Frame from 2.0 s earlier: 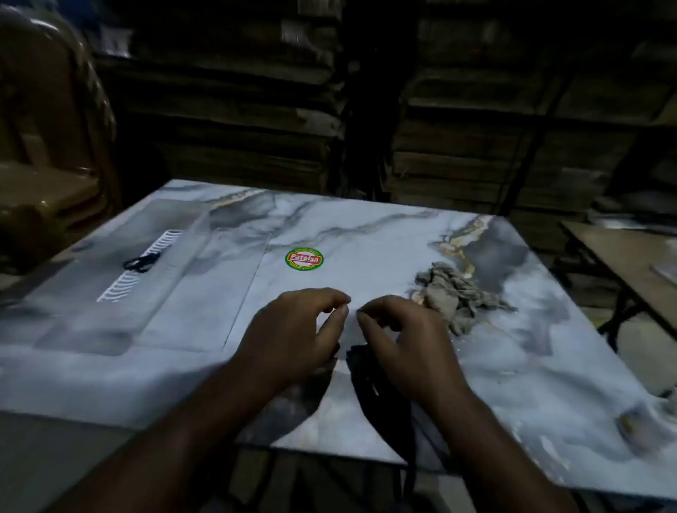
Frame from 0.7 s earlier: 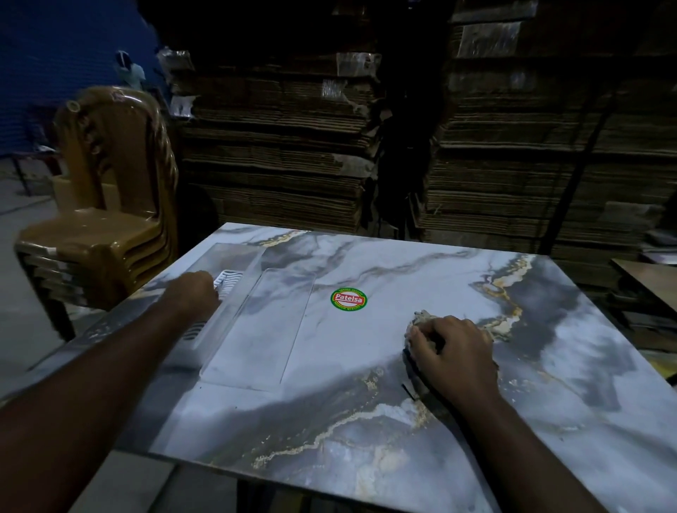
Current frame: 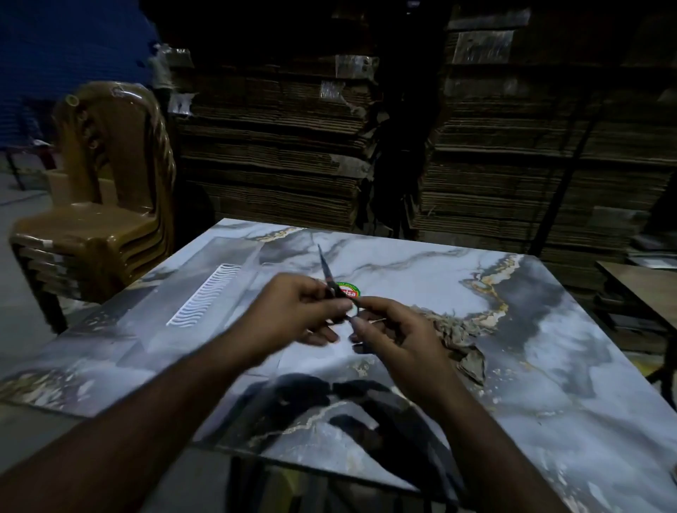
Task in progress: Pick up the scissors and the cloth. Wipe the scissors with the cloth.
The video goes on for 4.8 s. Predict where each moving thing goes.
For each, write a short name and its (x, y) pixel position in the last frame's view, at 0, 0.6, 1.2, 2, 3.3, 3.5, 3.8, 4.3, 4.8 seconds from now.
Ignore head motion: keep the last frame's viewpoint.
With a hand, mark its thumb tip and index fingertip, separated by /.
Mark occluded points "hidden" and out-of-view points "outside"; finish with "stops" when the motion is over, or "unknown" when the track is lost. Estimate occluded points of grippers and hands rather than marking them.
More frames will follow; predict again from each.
small black-handled scissors: (334, 288) (394, 311) (396, 304) (396, 307) (399, 313) (393, 314) stops
crumpled grey cloth: (457, 341) (423, 337) (420, 331) (422, 324) (423, 313) (411, 317) (411, 316) (406, 313) (405, 313)
left hand: (344, 304)/(343, 310) (393, 317)/(394, 327) (390, 303)/(395, 319) (397, 304)/(403, 321) (400, 318)/(401, 328) (397, 320)/(398, 329) stops
right hand: (356, 323)/(356, 305) (448, 317)/(437, 330) (435, 320)/(445, 319) (426, 293)/(432, 287) (415, 308)/(410, 301) (409, 317)/(403, 311) (416, 313)/(407, 309) (408, 322)/(403, 317) (407, 320)/(406, 322)

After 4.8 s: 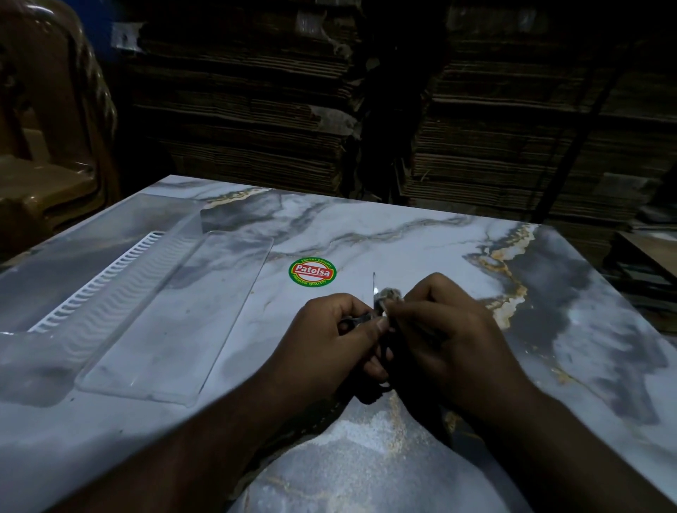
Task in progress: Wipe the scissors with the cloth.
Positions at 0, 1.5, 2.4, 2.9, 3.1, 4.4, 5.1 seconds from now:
small black-handled scissors: (377, 311) (382, 309) (379, 308) (380, 303) (377, 299) (385, 294) (385, 296)
crumpled grey cloth: (394, 305) (425, 309) (407, 300) (443, 310) (426, 315) (427, 305) (430, 309)
left hand: (381, 319)/(380, 332) (385, 316)/(384, 329) (382, 316)/(382, 329) (380, 305)/(381, 321) (383, 303)/(380, 320) (377, 281)/(390, 311) (374, 279)/(387, 310)
right hand: (396, 313)/(394, 315) (412, 296)/(406, 285) (410, 299)/(401, 287) (442, 279)/(441, 264) (402, 301)/(393, 289) (413, 291)/(405, 288) (410, 296)/(402, 294)

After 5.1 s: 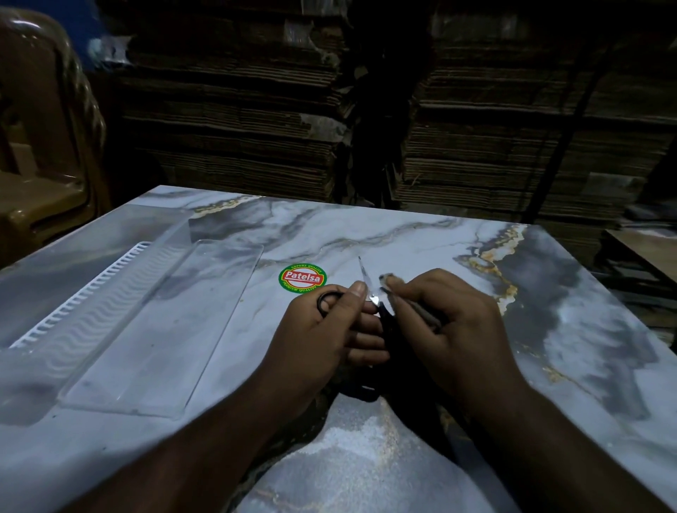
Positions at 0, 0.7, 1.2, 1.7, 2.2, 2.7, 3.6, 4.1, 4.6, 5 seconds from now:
crumpled grey cloth: (419, 311) (432, 304) (413, 312) (405, 311) (401, 309) (444, 302) (425, 309) (403, 317) (401, 312) (403, 318)
left hand: (361, 283)/(376, 314) (355, 277)/(372, 307) (358, 284)/(369, 313) (363, 288)/(368, 312) (363, 289)/(370, 305) (349, 277)/(367, 299) (358, 288)/(372, 315) stops
right hand: (398, 298)/(391, 297) (421, 282)/(419, 268) (392, 301)/(387, 300) (388, 296)/(386, 298) (385, 297)/(386, 293) (423, 283)/(426, 289) (408, 293)/(406, 298) (390, 306)/(393, 311) (391, 305)/(385, 299) (387, 307)/(385, 310)

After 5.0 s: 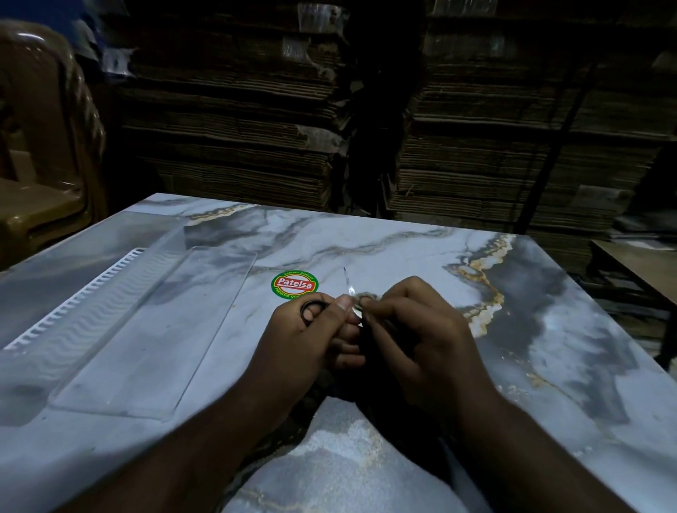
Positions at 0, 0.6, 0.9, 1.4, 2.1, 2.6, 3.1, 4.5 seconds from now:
small black-handled scissors: (355, 308) (352, 299) (348, 295) (355, 297) stops
crumpled grey cloth: (387, 323) (386, 319) (383, 321) (386, 319) (377, 330) (379, 330) (370, 341) (393, 320)
left hand: (347, 298)/(354, 322) (345, 294)/(354, 322) (343, 294)/(351, 319) (346, 291)/(358, 320) (343, 284)/(357, 317) stops
right hand: (372, 312)/(370, 315) (361, 318)/(366, 303) (365, 316)/(361, 299) (371, 313)/(376, 309) (360, 321)/(358, 313) (363, 315)/(367, 320) (357, 332)/(366, 338) (374, 309)/(368, 304)

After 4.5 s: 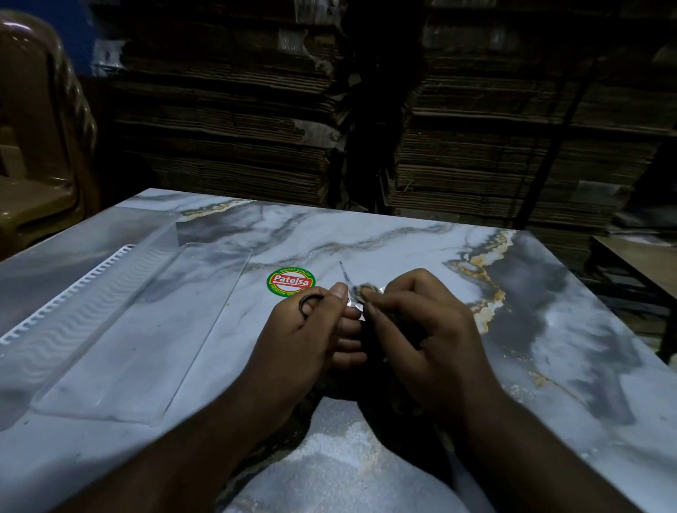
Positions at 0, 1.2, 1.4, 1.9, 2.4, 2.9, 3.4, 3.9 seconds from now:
crumpled grey cloth: (394, 319) (425, 314) (388, 320) (389, 323) (387, 321) (405, 317) (391, 319) (406, 322)
right hand: (374, 308)/(367, 303) (401, 293)/(400, 294) (363, 313)/(367, 311) (368, 316)/(367, 306) (369, 312)/(367, 307) (386, 296)/(386, 310) (376, 310)/(367, 305) (388, 295)/(380, 295)

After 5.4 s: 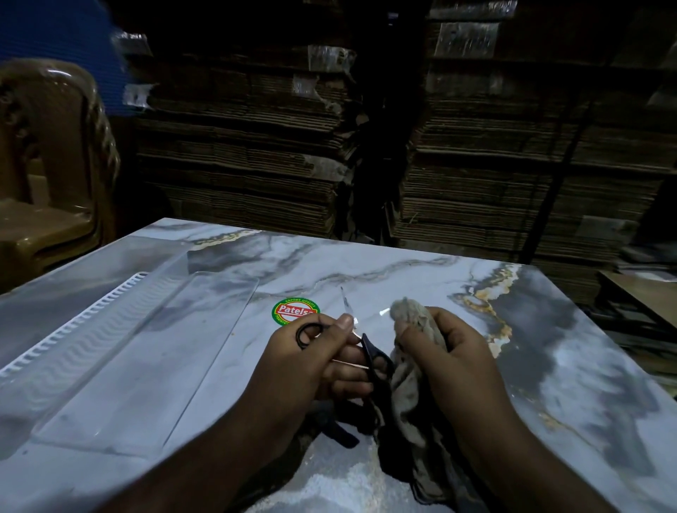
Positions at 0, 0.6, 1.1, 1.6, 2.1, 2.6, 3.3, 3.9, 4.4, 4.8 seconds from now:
small black-handled scissors: (359, 334) (364, 338) (369, 341) (330, 334) (341, 342) (342, 346) stops
crumpled grey cloth: (413, 370) (423, 365) (407, 364) (399, 362) (376, 374) (382, 369) (377, 393) (379, 392) (384, 372) (377, 397)
left hand: (350, 317)/(356, 343) (354, 318)/(363, 352) (375, 334)/(367, 361) (308, 302)/(332, 322) (329, 315)/(357, 318) (336, 316)/(342, 340) (341, 323)/(339, 346) (342, 324)/(344, 338) (340, 327)/(342, 348) (337, 324)/(341, 344)
right hand: (402, 323)/(401, 327) (414, 335)/(410, 335) (386, 332)/(383, 332) (382, 334)/(380, 330) (362, 354)/(362, 357) (366, 355)/(359, 340) (365, 347)/(375, 360) (367, 342)/(372, 349) (363, 352)/(375, 369) (363, 345)/(372, 360)

